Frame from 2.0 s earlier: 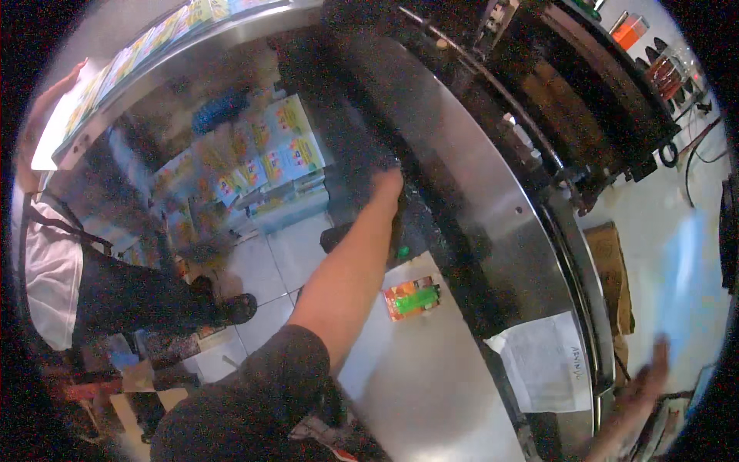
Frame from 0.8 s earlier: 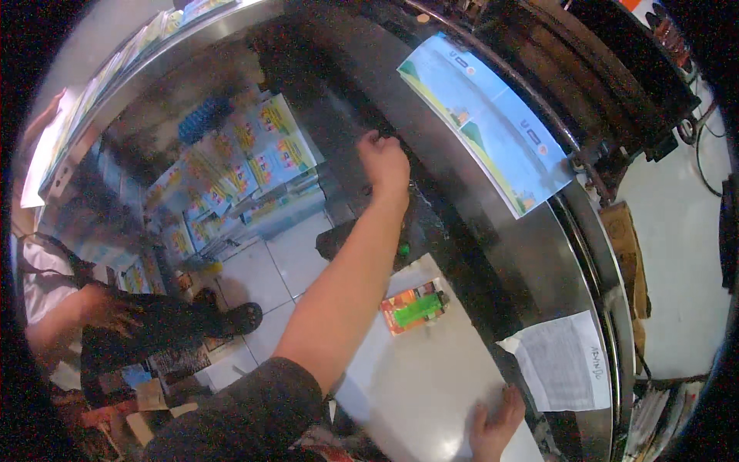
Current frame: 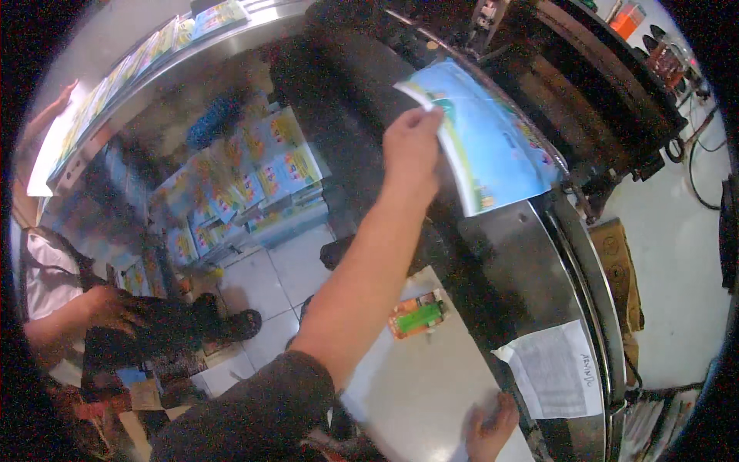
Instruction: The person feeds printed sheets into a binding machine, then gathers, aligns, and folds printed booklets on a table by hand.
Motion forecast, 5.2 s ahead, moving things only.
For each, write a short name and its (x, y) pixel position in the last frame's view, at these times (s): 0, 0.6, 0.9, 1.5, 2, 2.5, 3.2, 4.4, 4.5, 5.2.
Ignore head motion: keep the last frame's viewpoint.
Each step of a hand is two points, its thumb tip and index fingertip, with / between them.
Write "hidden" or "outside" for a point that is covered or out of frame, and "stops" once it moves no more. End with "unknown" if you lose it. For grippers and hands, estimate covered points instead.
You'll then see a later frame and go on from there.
blue-covered booklet: (485, 139) (536, 260) (594, 367) (475, 428) stops
left hand: (443, 108)/(444, 109) (605, 397)/(627, 358) outside (591, 435)/(631, 375) (612, 425)/(638, 367) (611, 431)/(641, 370) (612, 423)/(640, 368) (611, 427)/(638, 372) (602, 415)/(631, 367) (379, 139)/(381, 147)
right hand: (477, 409)/(504, 393) (493, 420)/(528, 407) outside (501, 451)/(505, 452) (503, 451)/(502, 453) (503, 452)/(502, 454) (502, 451)/(503, 455) (501, 452)/(499, 457) (502, 453)/(502, 456) (503, 450)/(503, 452)

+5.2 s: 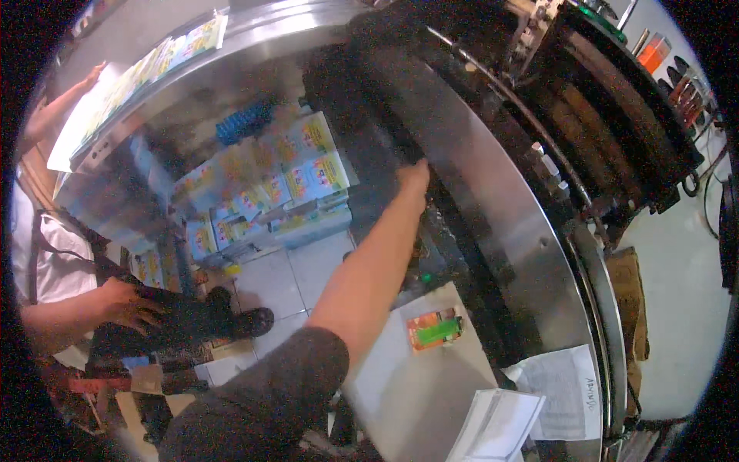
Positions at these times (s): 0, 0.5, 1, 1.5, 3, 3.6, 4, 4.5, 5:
blue-covered booklet: (497, 430) (497, 430) (497, 430) hidden (601, 336) stops
left hand: (423, 156)/(423, 163) (443, 192)/(445, 195) (430, 199)/(421, 195) (425, 292)/(415, 276) (444, 192)/(445, 202) (452, 163)/(440, 154) (504, 114)/(495, 76) (511, 114)/(493, 74) (495, 118)/(478, 88)
right hand: outside outside outside/(506, 460) unknown

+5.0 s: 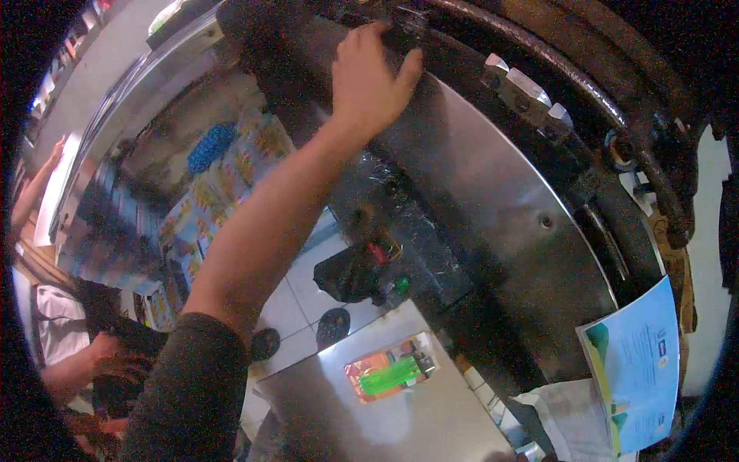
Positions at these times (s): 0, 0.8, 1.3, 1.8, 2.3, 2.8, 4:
blue-covered booklet: (634, 370) (634, 370) (634, 370) (634, 370) (634, 370) (468, 109) hidden
left hand: (415, 59)/(382, 29) (304, 342)/(305, 330) (309, 355)/(311, 344) (304, 353)/(309, 345) (336, 286)/(339, 273) (430, 91)/(431, 98) outside
right hand: outside/(497, 459) (473, 445)/(497, 432) (491, 453)/(515, 442) (494, 452)/(520, 439) (497, 447)/(525, 436) (480, 456)/(508, 443) unknown

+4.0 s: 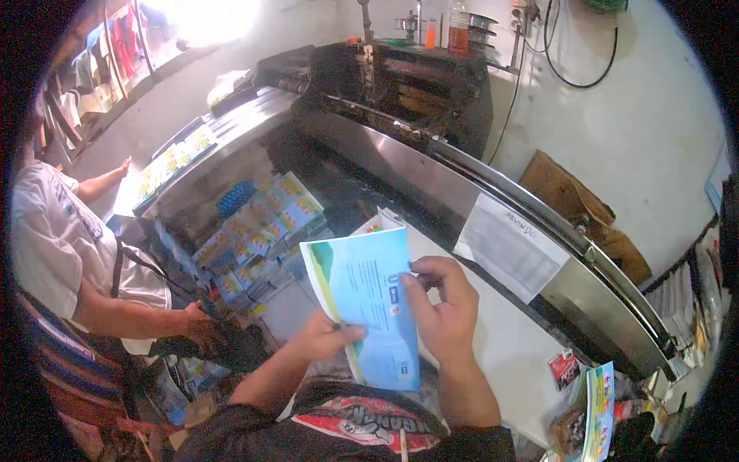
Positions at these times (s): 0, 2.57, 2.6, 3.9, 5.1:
blue-covered booklet: (369, 306) (507, 205) (498, 204) (481, 180) (481, 180)
left hand: (360, 330)/(370, 310) (284, 199)/(359, 216) (308, 199)/(361, 209) (363, 266)/(359, 279) (349, 265)/(346, 281)
right hand: (404, 281)/(417, 265) (505, 243)/(508, 229) (503, 234)/(507, 220) (434, 11)/(443, 12) (394, 255)/(402, 247)

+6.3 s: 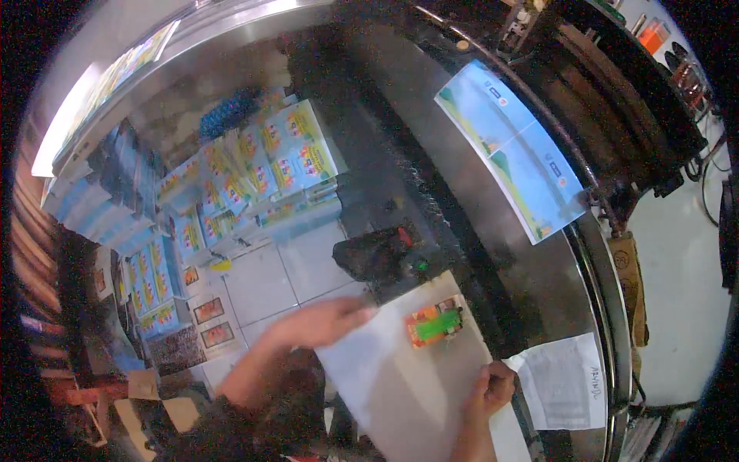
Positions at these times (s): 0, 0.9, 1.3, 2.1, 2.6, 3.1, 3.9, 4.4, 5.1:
blue-covered booklet: (512, 150) (467, 145) (606, 323) (605, 376) outside outside outside outside outside
left hand: (374, 301)/(360, 309) (407, 110)/(405, 98) (588, 308)/(583, 258) (551, 421)/(560, 397) outside outside outside outside outside
right hand: (479, 369)/(483, 373) (451, 354)/(457, 351) (434, 357)/(438, 351) (618, 417)/(652, 388) outside outside outside outside outside

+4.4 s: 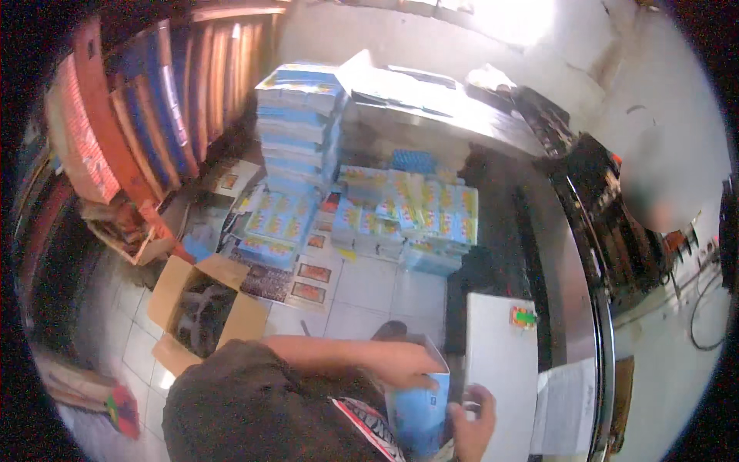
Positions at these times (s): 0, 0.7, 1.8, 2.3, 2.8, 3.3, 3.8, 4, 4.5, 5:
blue-covered booklet: (418, 398) (410, 403) (576, 257) stops
bunch of yellow and blue printed booklets: (402, 90) (402, 90) (402, 90) (402, 90) (402, 90) (402, 90) (402, 90) (402, 90) (402, 98) (427, 114)
left hand: (434, 389)/(430, 382) (424, 393)/(420, 385) (490, 292)/(484, 284) (490, 305)/(485, 297) (490, 305)/(487, 299) (493, 305)/(488, 298) (486, 321)/(482, 311) (476, 305)/(474, 296) (375, 96)/(363, 88) (422, 121)/(409, 111)
right hand: (460, 401)/(467, 395) (439, 402)/(447, 398) (545, 401)/(557, 395) (525, 408)/(529, 413) (527, 406)/(531, 412) (529, 408)/(533, 412) (524, 404)/(531, 413) (525, 399)/(534, 399) (488, 232)/(495, 221) (492, 159)/(494, 154)

